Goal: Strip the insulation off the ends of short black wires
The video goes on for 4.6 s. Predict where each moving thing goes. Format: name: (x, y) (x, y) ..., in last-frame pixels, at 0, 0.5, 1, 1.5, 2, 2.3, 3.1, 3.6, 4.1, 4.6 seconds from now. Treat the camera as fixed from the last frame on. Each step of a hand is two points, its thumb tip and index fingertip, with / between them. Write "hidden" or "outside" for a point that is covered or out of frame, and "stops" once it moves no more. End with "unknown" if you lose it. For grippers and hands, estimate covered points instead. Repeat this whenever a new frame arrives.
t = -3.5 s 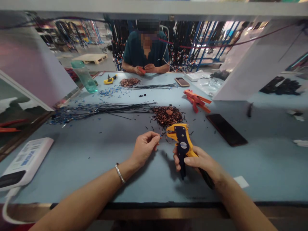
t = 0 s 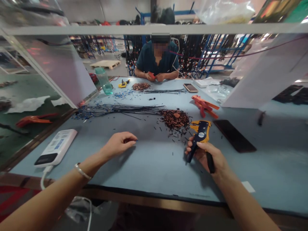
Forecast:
yellow and black wire stripper: (201, 136) (201, 136) (201, 135) (201, 135) (200, 135) (201, 136) (198, 137) (192, 141) (192, 144) (193, 147)
short black wire with blue tip: hidden hidden hidden (124, 115) (113, 91) (117, 96) (135, 141) (131, 141) (131, 140) (135, 138)
left hand: (135, 142)/(137, 143) (132, 117)/(133, 117) (130, 113)/(132, 114) (135, 117)/(136, 120) (116, 69)/(113, 75) (130, 71)/(129, 70) (171, 132)/(175, 134) (168, 132)/(169, 135) (169, 132)/(171, 134) (173, 135)/(174, 137)
right hand: (197, 143)/(193, 139) (197, 143)/(192, 139) (197, 143)/(192, 140) (197, 142)/(192, 139) (197, 143)/(193, 139) (197, 142)/(193, 139) (196, 145)/(189, 140) (192, 149)/(184, 146) (196, 156)/(184, 150) (195, 161)/(183, 154)

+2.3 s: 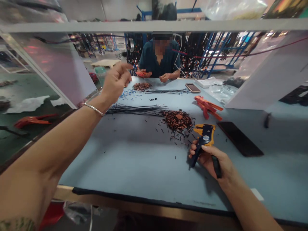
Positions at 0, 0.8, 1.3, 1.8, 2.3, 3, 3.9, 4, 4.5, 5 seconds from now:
yellow and black wire stripper: (206, 139) (203, 141) (196, 144) (197, 148) (198, 151) (197, 151) (194, 151) (194, 151) (199, 145) (202, 144)
short black wire with blue tip: (118, 96) (136, 144) (131, 143) (132, 142) (136, 141) stops
left hand: (131, 70)/(131, 69) (174, 134)/(178, 136) (171, 134)/(171, 137) (172, 134)/(174, 136) (176, 138)/(177, 140) (176, 139)/(175, 141) (174, 138)/(174, 141) stops
right hand: (201, 146)/(196, 142) (200, 148)/(193, 144) (197, 153)/(187, 149) (201, 162)/(188, 154) (201, 166)/(187, 158) (198, 164)/(187, 158) (188, 161)/(188, 162) (187, 160)/(188, 162) (195, 157)/(190, 151) (198, 155)/(191, 149)

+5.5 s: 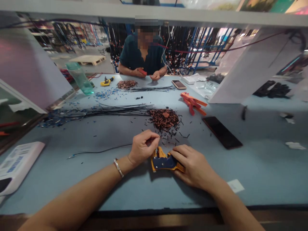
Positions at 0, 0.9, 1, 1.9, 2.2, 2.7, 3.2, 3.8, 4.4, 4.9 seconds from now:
yellow and black wire stripper: (168, 162) (172, 162) (172, 162) (169, 162) (173, 156) (177, 142) (179, 148) (172, 151) (172, 149) (168, 155)
short black wire with blue tip: (116, 148) (121, 150) (122, 149) (115, 151) (114, 151) (114, 150) (116, 150) (118, 148) (121, 148) (126, 145)
left hand: (158, 138)/(159, 141) (168, 155)/(168, 157) (167, 153)/(168, 154) (156, 134)/(157, 135) (154, 133)/(156, 134) (154, 133)/(156, 134) (156, 135)/(157, 137) (160, 140)/(161, 142) (162, 138)/(162, 142) (169, 151)/(167, 146)
right hand: (174, 167)/(169, 156) (178, 152)/(177, 156) (181, 150)/(179, 154) (179, 174)/(172, 153) (183, 164)/(178, 151) (187, 161)/(174, 150) (186, 167)/(176, 153) (182, 166)/(172, 143) (186, 162)/(176, 141) (182, 164)/(172, 144)

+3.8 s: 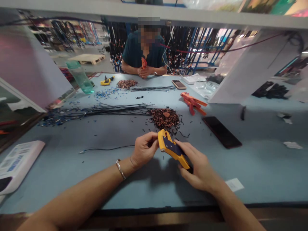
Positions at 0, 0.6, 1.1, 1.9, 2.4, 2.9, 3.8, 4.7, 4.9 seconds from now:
yellow and black wire stripper: (174, 150) (173, 148) (170, 153) (171, 147) (172, 145) (216, 131) (173, 144) (180, 136) (202, 124)
short black wire with blue tip: (120, 147) (123, 146) (129, 144) (129, 142) (128, 142) (122, 139) (116, 141) (121, 137) (120, 139)
left hand: (162, 139)/(163, 141) (164, 137)/(163, 141) (171, 150)/(169, 145) (172, 150)/(165, 154) (169, 143)/(166, 148) (155, 132)/(156, 134) (149, 127)/(152, 127) (154, 129)/(155, 129) (151, 128)/(153, 128)
right hand: (184, 164)/(174, 142) (187, 161)/(177, 140) (183, 163)/(174, 143) (180, 157)/(173, 144) (180, 154)/(175, 144) (209, 139)/(199, 134) (179, 152)/(177, 139) (185, 150)/(176, 141) (202, 136)/(194, 127)

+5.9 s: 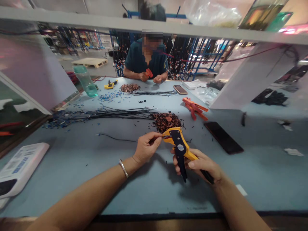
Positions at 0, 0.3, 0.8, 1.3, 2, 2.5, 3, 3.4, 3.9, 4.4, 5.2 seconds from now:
yellow and black wire stripper: (181, 148) (183, 146) (181, 147) (181, 148) (181, 148) (180, 148) (180, 146) (190, 139) (184, 144) (168, 161) (174, 163)
short black wire with blue tip: (129, 141) (130, 140) (130, 141) (131, 140) (132, 140) (133, 140) (133, 139) (132, 138) (131, 137) (138, 138) (143, 141)
left hand: (161, 138)/(163, 140) (160, 138)/(162, 139) (160, 138)/(162, 141) (161, 138)/(163, 140) (162, 139)/(162, 143) (161, 139)/(163, 141) (161, 139)/(162, 138) (160, 137)/(160, 139) (157, 135)/(158, 136) (164, 141)/(166, 143) (170, 150)/(169, 152)
right hand: (189, 166)/(175, 154) (189, 163)/(177, 151) (188, 163)/(176, 153) (189, 165)/(176, 153) (184, 164)/(176, 155) (177, 163)/(176, 158) (176, 158)/(176, 155) (186, 152)/(183, 146) (183, 154)/(179, 153) (173, 166)/(170, 156) (183, 148)/(180, 151)

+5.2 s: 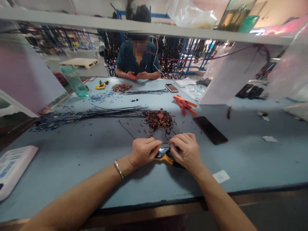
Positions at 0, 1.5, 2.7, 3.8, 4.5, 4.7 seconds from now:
yellow and black wire stripper: (165, 157) (161, 155) (166, 140) (165, 143) stops
short black wire with blue tip: (135, 138) (126, 137) (130, 137) (135, 137) stops
left hand: (160, 145)/(160, 146) (148, 132)/(149, 133) (154, 138)/(155, 141) (160, 142)/(161, 145) stops
right hand: (172, 142)/(169, 145) (169, 164)/(164, 146) (174, 156)/(165, 148) (168, 156)/(164, 141) (170, 154)/(165, 141) (170, 153)/(165, 142)

